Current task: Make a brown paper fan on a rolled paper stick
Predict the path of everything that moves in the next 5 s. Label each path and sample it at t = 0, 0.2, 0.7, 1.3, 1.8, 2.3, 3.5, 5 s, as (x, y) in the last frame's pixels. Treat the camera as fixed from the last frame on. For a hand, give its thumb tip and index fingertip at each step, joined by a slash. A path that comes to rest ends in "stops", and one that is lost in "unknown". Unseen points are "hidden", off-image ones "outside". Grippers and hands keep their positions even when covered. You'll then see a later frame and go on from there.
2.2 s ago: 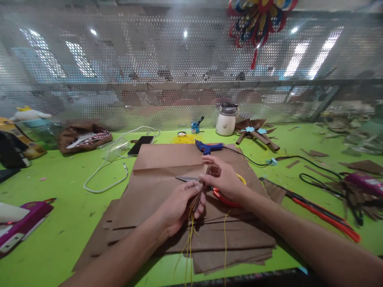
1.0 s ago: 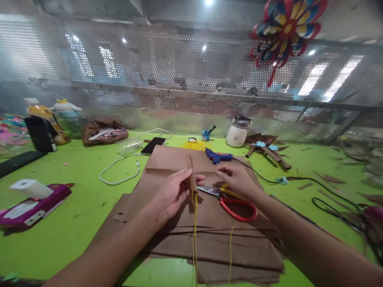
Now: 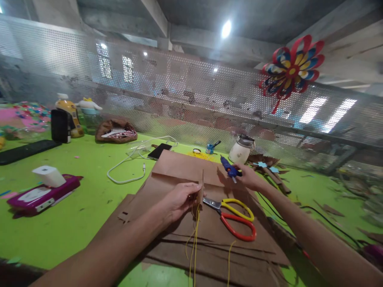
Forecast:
folded brown paper fan with yellow string: (201, 190) (203, 190) (201, 183) (207, 191) (208, 193) (208, 193) (210, 192) (211, 195)
blue hot glue gun: (231, 169) (244, 177) (248, 195) (244, 203) (243, 202) (242, 204) (244, 206) (246, 207)
left hand: (202, 189)/(203, 192) (203, 189)/(205, 191) (200, 183)/(204, 184) (207, 191)/(209, 193) (208, 194)/(210, 195) (208, 194)/(210, 194) (208, 196)/(211, 196) (210, 198)/(211, 197)
right hand: (233, 176)/(230, 170) (241, 185)/(238, 181) (250, 207)/(239, 208) (247, 219)/(239, 220) (245, 215)/(237, 218) (245, 217)/(240, 222) (247, 219)/(240, 224) (249, 219)/(242, 225)

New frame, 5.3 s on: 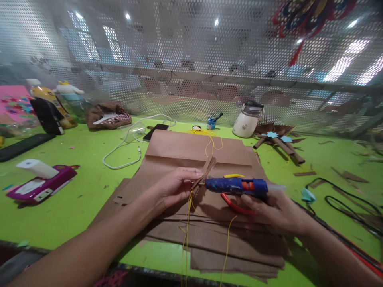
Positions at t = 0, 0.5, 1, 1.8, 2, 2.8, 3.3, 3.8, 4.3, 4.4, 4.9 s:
folded brown paper fan with yellow string: (203, 175) (204, 175) (201, 171) (190, 162) (192, 163) (196, 167) (196, 168) (185, 162) (198, 172) stops
blue hot glue gun: (239, 187) (240, 182) (243, 190) (227, 147) (232, 147) stops
left hand: (202, 179)/(205, 176) (201, 178)/(204, 176) (200, 172)/(202, 173) (196, 166)/(195, 168) (199, 169)/(197, 170) (199, 167)/(198, 174) (199, 166)/(199, 171) (187, 157)/(189, 161) (202, 168)/(201, 171) (205, 170)/(204, 174) (205, 171)/(203, 177)
right hand: (242, 200)/(235, 203) (244, 193)/(233, 195) (246, 200)/(240, 205) (232, 152)/(228, 146) (211, 166)/(209, 167) (200, 188)/(205, 195) (197, 189)/(203, 196) (199, 189)/(198, 193) (209, 169)/(219, 185) (203, 175)/(211, 188) (200, 184)/(209, 199)

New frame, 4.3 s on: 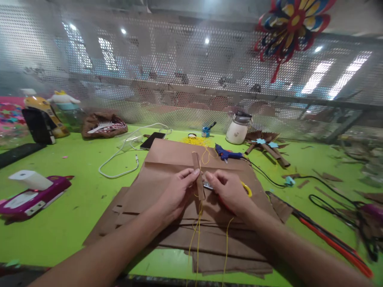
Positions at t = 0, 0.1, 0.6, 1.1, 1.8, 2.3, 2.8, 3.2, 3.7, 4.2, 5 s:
folded brown paper fan with yellow string: (199, 176) (201, 177) (201, 178) (200, 177) (195, 180) (199, 184) (204, 192) (207, 195) (207, 198) (213, 199) (212, 197)
left hand: (202, 172)/(201, 176) (205, 174)/(204, 178) (205, 175)/(204, 181) (203, 174)/(205, 177) (197, 171)/(202, 178) (203, 175)/(213, 181) (209, 180)/(217, 190) (211, 182)/(221, 194) (212, 184)/(222, 196) (215, 188)/(224, 202) (218, 191)/(225, 194)
right hand: (209, 173)/(219, 188) (204, 178)/(210, 191) (201, 188)/(210, 201) (200, 187)/(207, 201) (204, 189)/(211, 200) (219, 176)/(217, 178) (224, 175)/(216, 166) (220, 178)/(216, 171) (219, 181)/(215, 175) (238, 181)/(237, 187) (236, 177)/(239, 178)

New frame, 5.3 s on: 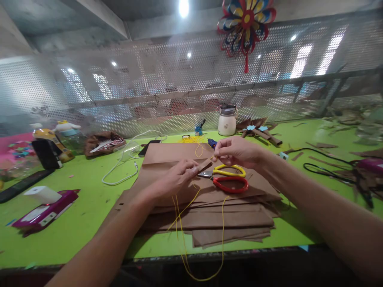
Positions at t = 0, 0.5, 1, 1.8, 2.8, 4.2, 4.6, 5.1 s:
folded brown paper fan with yellow string: (196, 171) (200, 180) (206, 178) (210, 179) (181, 158) (187, 172) (186, 169) (189, 162)
left hand: (200, 170)/(204, 171) (203, 174)/(209, 182) (206, 175)/(208, 187) (208, 176)/(209, 190) (182, 151)/(189, 155) (179, 151)/(182, 157) (163, 146)/(190, 146) (176, 160)/(195, 150)
right hand: (215, 157)/(219, 155) (229, 151)/(233, 156) (221, 136)/(235, 140) (222, 135)/(235, 139) unknown

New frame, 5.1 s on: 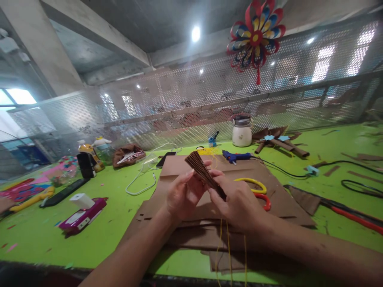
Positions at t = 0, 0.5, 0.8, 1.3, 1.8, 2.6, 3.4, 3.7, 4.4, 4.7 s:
folded brown paper fan with yellow string: (205, 175) (206, 174) (188, 164) (180, 169) (206, 179) (225, 189) (192, 174) (184, 168) (171, 169) (178, 172)
left hand: (194, 173)/(211, 164) (205, 174)/(208, 168) (187, 161)/(191, 160) (183, 157)/(188, 163) (213, 176)/(215, 187) (233, 195)/(226, 207) (200, 164)/(198, 175) (185, 157)/(190, 165) (174, 158)/(174, 167) (184, 161)/(181, 172)
right hand: (212, 190)/(210, 187) (207, 190)/(207, 195) (200, 198)/(202, 210) (195, 246)/(213, 248) (224, 169)/(221, 165) (238, 146)/(242, 154) unknown

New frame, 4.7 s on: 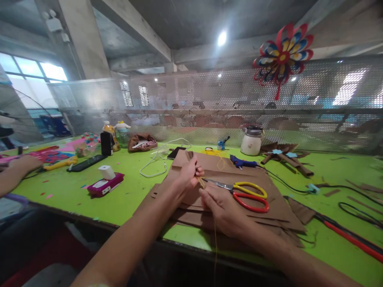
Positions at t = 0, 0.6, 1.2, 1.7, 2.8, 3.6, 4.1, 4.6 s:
folded brown paper fan with yellow string: (192, 163) (190, 164) (193, 160) (221, 165) (222, 177) (222, 179) (227, 181) (229, 187)
left hand: (198, 155)/(195, 163) (197, 154)/(192, 164) (200, 155)/(197, 162) (222, 172)/(218, 180) (227, 184)/(216, 187) (225, 184)/(218, 189) (231, 189)/(225, 193) (234, 193)/(225, 198)
right hand: (201, 195)/(205, 212) (192, 241)/(193, 252) (189, 270)/(203, 270) (245, 169)/(231, 156) (275, 152)/(272, 149) (282, 148)/(276, 150) (241, 159)/(235, 165) (255, 151)/(251, 153)

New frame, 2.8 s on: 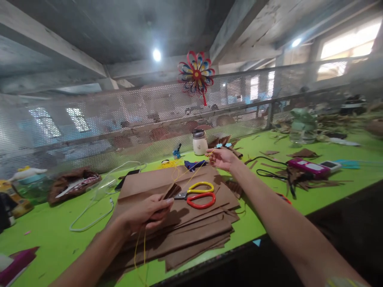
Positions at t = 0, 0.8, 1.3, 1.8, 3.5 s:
folded brown paper fan with yellow string: (167, 197) (171, 197) (173, 198) (176, 203) (137, 189)
left hand: (172, 202)/(163, 210) (174, 201)/(169, 209) (178, 204)/(174, 211) (181, 208)/(174, 217) (142, 176)/(140, 186)
right hand: (211, 152)/(207, 151) (215, 147)/(213, 150) (186, 168)/(181, 177) (193, 158)/(189, 162) unknown

